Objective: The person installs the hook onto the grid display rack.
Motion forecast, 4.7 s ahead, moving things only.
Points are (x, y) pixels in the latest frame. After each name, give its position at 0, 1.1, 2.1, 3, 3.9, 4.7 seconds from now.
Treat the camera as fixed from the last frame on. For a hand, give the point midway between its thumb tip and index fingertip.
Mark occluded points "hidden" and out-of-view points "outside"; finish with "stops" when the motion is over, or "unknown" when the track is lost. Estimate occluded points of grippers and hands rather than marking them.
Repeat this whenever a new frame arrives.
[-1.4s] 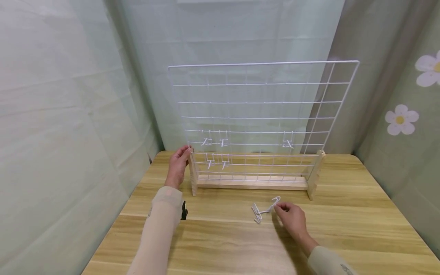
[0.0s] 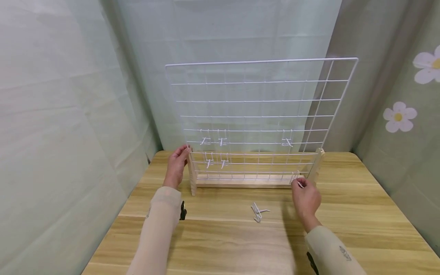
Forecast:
white wire hook: (297, 180) (306, 159) (308, 138) (305, 139) stops
right hand: (289, 181) (298, 161) (301, 139) (298, 141) (296, 154) (291, 163)

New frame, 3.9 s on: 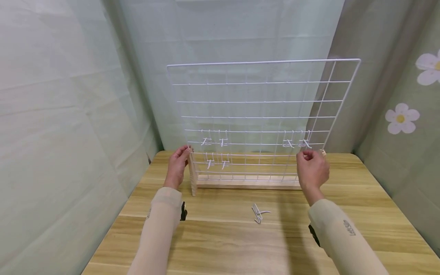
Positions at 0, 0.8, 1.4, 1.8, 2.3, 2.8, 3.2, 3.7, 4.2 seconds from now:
right hand: (297, 155) (292, 164) (283, 171) (274, 177) (268, 188) (262, 198) (258, 205) (256, 211) (254, 214)

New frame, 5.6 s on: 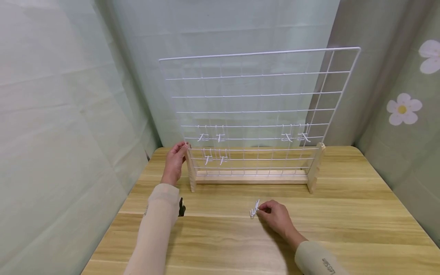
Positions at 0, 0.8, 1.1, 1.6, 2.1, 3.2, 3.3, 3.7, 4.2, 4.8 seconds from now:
white wire hook: (256, 209) (256, 209) (256, 208) (258, 207) (264, 198) (280, 177) (281, 176) (284, 170) (285, 166) (285, 164)
right hand: (251, 213) (251, 213) (251, 212) (252, 209) (257, 201) (275, 180) (275, 180) (278, 174) (279, 169) (279, 169)

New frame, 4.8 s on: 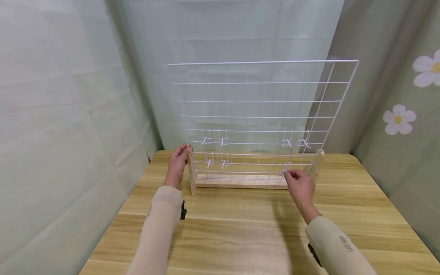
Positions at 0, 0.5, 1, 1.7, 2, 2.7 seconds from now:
white wire hook: (285, 169) (287, 164) (291, 162) (298, 157) (296, 158) (295, 163)
right hand: (279, 173) (282, 168) (288, 165) (293, 162) (291, 163) (287, 174)

